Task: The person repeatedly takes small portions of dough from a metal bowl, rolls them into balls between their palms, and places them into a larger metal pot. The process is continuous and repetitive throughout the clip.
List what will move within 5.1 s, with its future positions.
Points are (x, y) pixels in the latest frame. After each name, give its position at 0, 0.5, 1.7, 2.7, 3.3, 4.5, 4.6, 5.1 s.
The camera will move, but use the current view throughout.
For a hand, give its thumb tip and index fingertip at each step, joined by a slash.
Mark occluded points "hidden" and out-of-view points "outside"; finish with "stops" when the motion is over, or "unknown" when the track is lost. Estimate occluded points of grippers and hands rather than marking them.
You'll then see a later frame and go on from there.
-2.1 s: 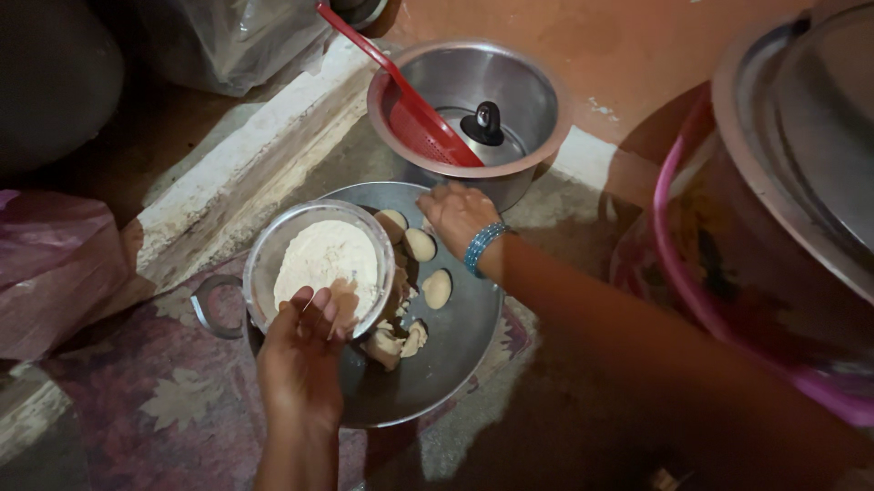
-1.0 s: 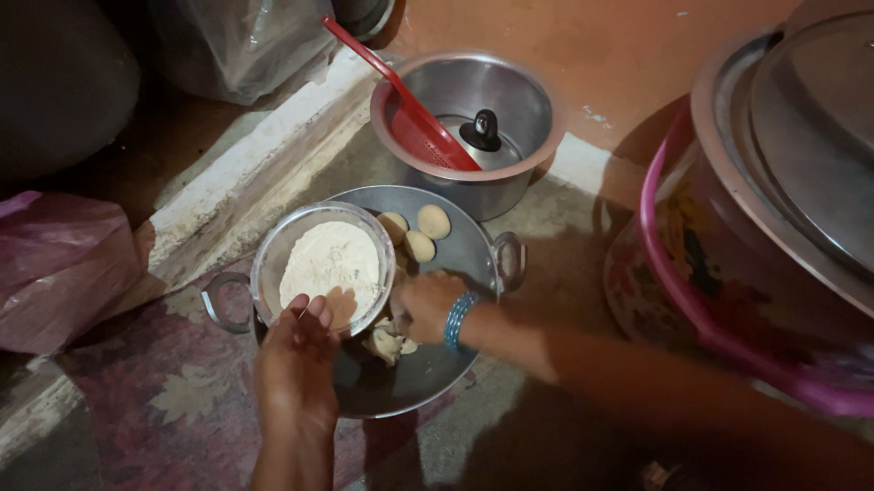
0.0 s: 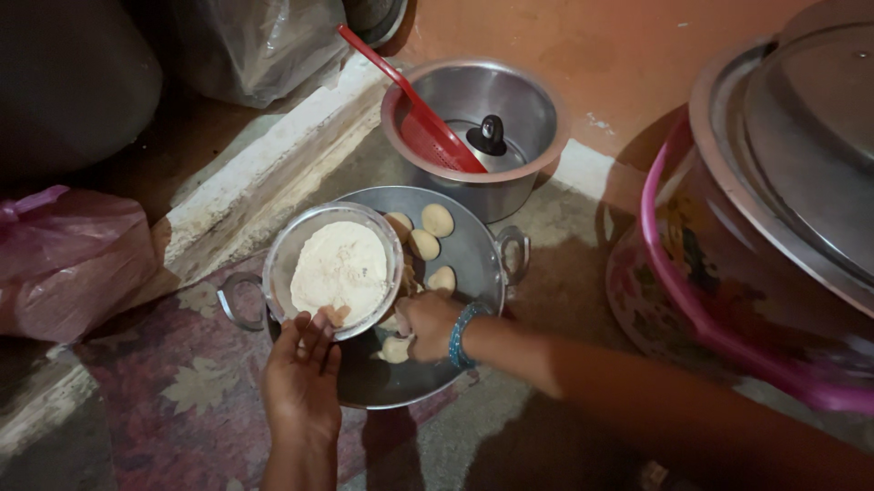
smooth dough ball: (397, 327) hidden (345, 261) (395, 256) (365, 203) (368, 193) (368, 207) (320, 235)
left hand: (290, 323)/(304, 318) (283, 323)/(299, 319) (211, 304)/(264, 290) (335, 250)/(363, 223) (237, 216)/(332, 184) (288, 180)/(363, 157) (291, 188)/(357, 152) (188, 174)/(230, 142)
right hand: (415, 353)/(407, 330) (413, 358)/(384, 347) (360, 269)/(325, 241) (376, 195)/(359, 211) (371, 224)/(353, 189) (321, 75)/(334, 81) (323, 93)/(347, 145) (296, 173)/(277, 204)

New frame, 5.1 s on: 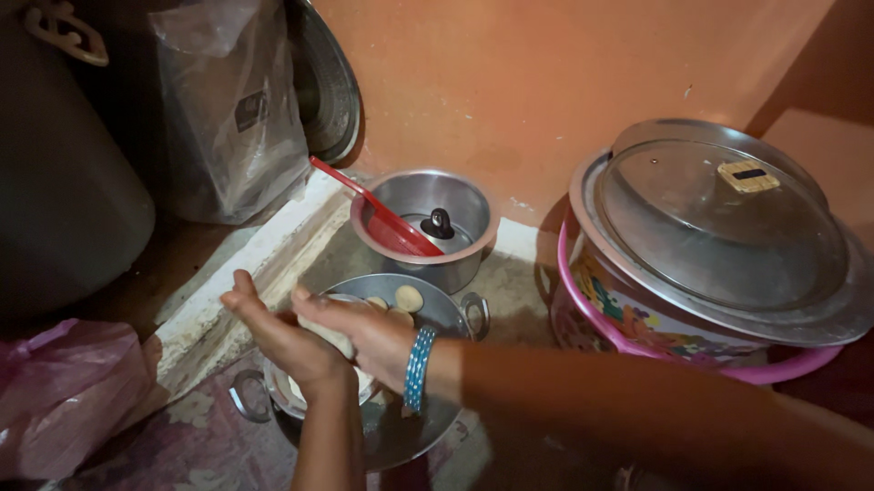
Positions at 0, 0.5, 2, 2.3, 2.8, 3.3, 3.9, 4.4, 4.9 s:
smooth dough ball: (328, 334) hidden (320, 328) (331, 325) (349, 318) (361, 312) (316, 333) (331, 334) (346, 335)
left hand: (227, 305)/(243, 270) (290, 292)/(315, 265) (203, 314)/(209, 284) (250, 308)/(279, 269) (310, 299)/(321, 254) (282, 298)/(318, 265) (162, 334)/(196, 297) (283, 298)/(270, 262) (276, 301)/(260, 248)
right hand: (308, 292)/(285, 314) (307, 319)/(290, 275) (298, 270)/(263, 307) (280, 327)/(251, 274) (287, 244)/(291, 219) (315, 238)/(318, 211) (321, 243)/(249, 304) (288, 301)/(264, 260) (321, 257)/(301, 263)

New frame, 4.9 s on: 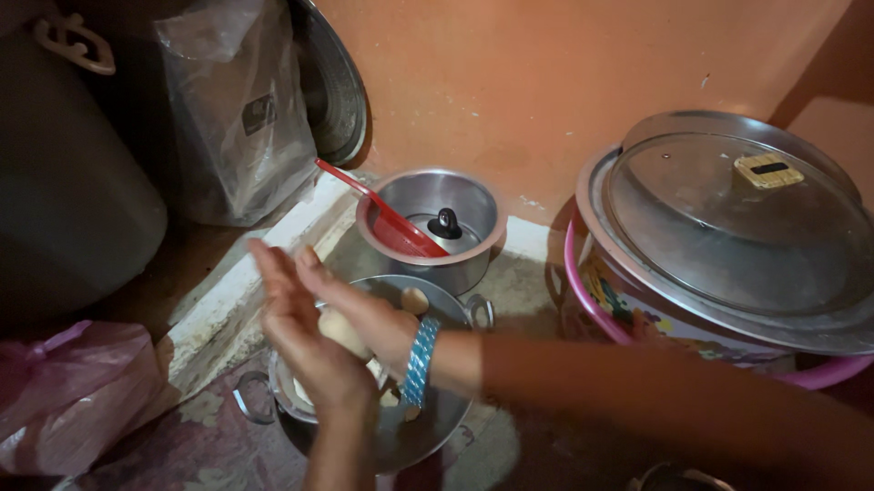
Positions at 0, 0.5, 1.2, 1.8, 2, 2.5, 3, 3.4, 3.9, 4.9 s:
smooth dough ball: (343, 333) (309, 343) (333, 349) (355, 349) (371, 325) (326, 328) (336, 337) (345, 346) (343, 352) (331, 359)
left hand: (271, 298)/(258, 246) (240, 308)/(275, 270) (240, 299)/(278, 275) (269, 303)/(308, 276) (342, 287)/(314, 267) (272, 299)/(260, 282) (305, 298)/(314, 279) (277, 312)/(321, 287) (262, 323)/(321, 287) (265, 316)/(312, 293)
right hand: (317, 254)/(300, 261) (277, 301)/(240, 296) (277, 299)/(259, 284) (305, 274)/(290, 284) (335, 239)/(332, 279) (331, 310)/(325, 315) (269, 300)/(251, 271) (311, 261)/(291, 260) (307, 303)/(305, 270) (306, 290)/(303, 281)

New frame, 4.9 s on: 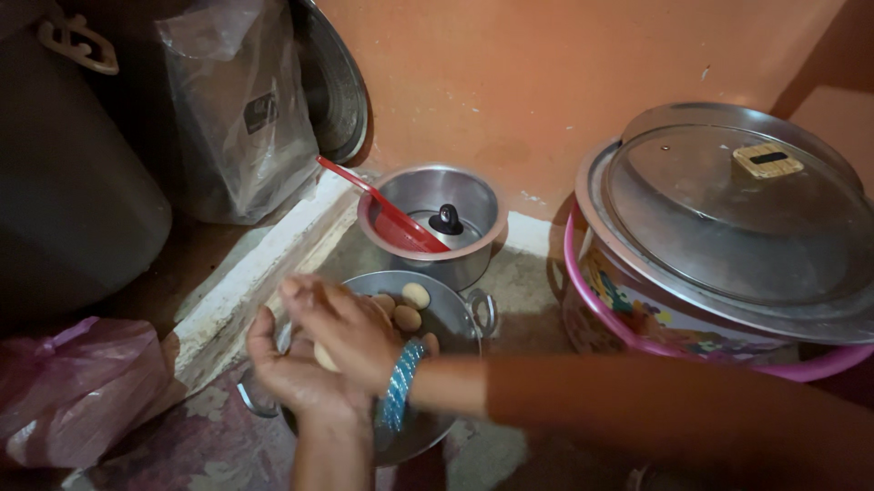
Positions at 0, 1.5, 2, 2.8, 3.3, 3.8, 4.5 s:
smooth dough ball: (328, 356) (346, 330) (329, 352) (346, 336) (308, 358) (350, 328) (318, 322)
left hand: (261, 314)/(308, 291) (271, 309)/(322, 288) (228, 331)/(287, 313) (255, 334)/(325, 308) (219, 341)/(295, 286) (274, 326)/(347, 292) (271, 314)/(299, 298)
right hand: (301, 287)/(299, 279) (314, 228)/(323, 228) (315, 256)/(300, 272) (329, 237)/(328, 241) (299, 271)/(280, 274) (321, 247)/(317, 251) (326, 278)/(323, 273)

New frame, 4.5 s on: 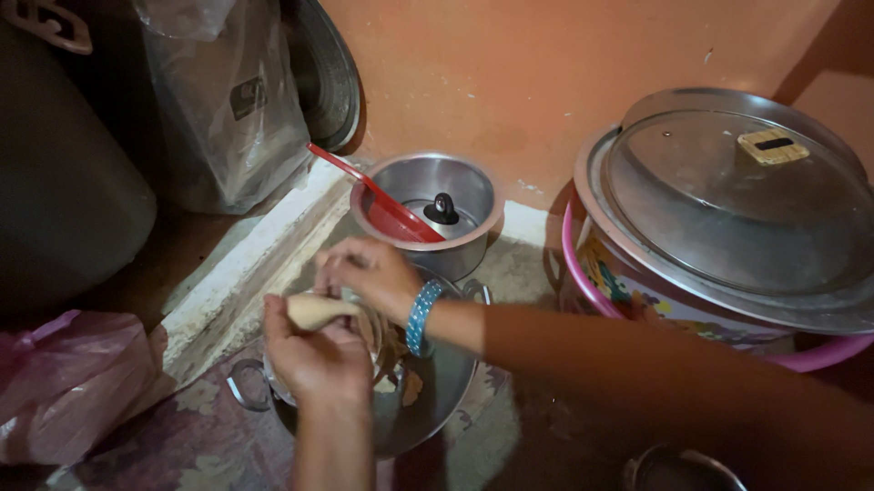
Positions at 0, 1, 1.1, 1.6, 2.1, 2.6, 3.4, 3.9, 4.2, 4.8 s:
smooth dough ball: (314, 311) (275, 346) (277, 344) (321, 342) (326, 347) (332, 353) (352, 323) (353, 327) (327, 366) (334, 367)
left hand: (266, 303)/(295, 286) (222, 332)/(267, 322) (232, 327)/(272, 314) (295, 319)/(314, 301) (258, 322)/(305, 296) (253, 310)/(318, 274) (226, 300)/(317, 246) (251, 296)/(335, 242) (236, 293)/(283, 249) (247, 303)/(270, 251)
right hand: (322, 266)/(320, 261) (374, 365)/(368, 363) (377, 369)/(372, 360) (321, 289)/(322, 282) (287, 342)/(269, 317) (297, 314)/(267, 279) (312, 253)/(300, 231) (295, 251)/(270, 225) (267, 312)/(242, 278) (255, 308)/(236, 273)

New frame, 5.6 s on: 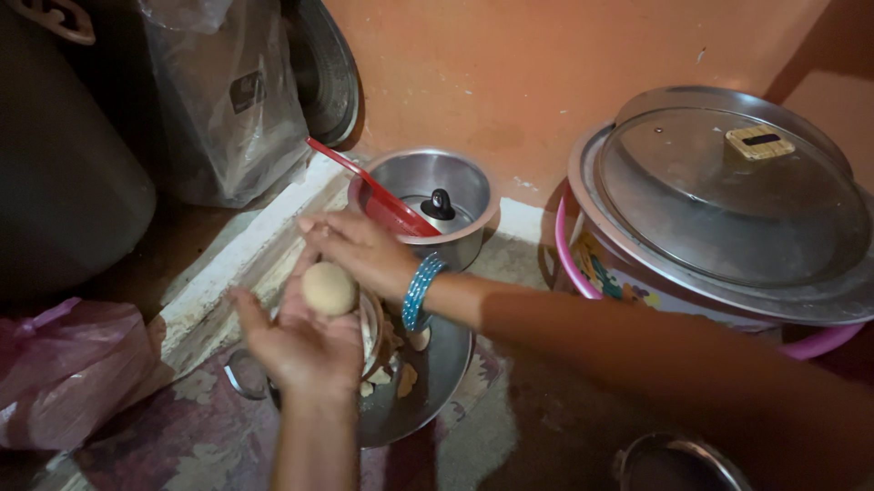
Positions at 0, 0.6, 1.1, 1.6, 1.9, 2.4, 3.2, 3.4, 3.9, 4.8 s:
smooth dough ball: (329, 288) (334, 317) (337, 305) (333, 310) (329, 320) (322, 337) (333, 324) (336, 321) (340, 320) (348, 317)
left hand: (229, 291)/(318, 244) (237, 297)/(319, 249) (226, 290)/(306, 245) (233, 289)/(310, 252) (208, 304)/(286, 254) (212, 306)/(293, 261) (235, 295)/(305, 241) (215, 299)/(310, 251) (237, 287)/(309, 242) (251, 302)/(341, 259)
right hand: (309, 234)/(301, 227) (286, 255)/(279, 250) (287, 255)/(270, 230) (287, 263)/(267, 241) (287, 302)/(265, 269) (289, 296)/(271, 265) (280, 273)/(252, 253) (296, 276)/(270, 259) (287, 294)/(264, 267) (306, 274)/(288, 256)

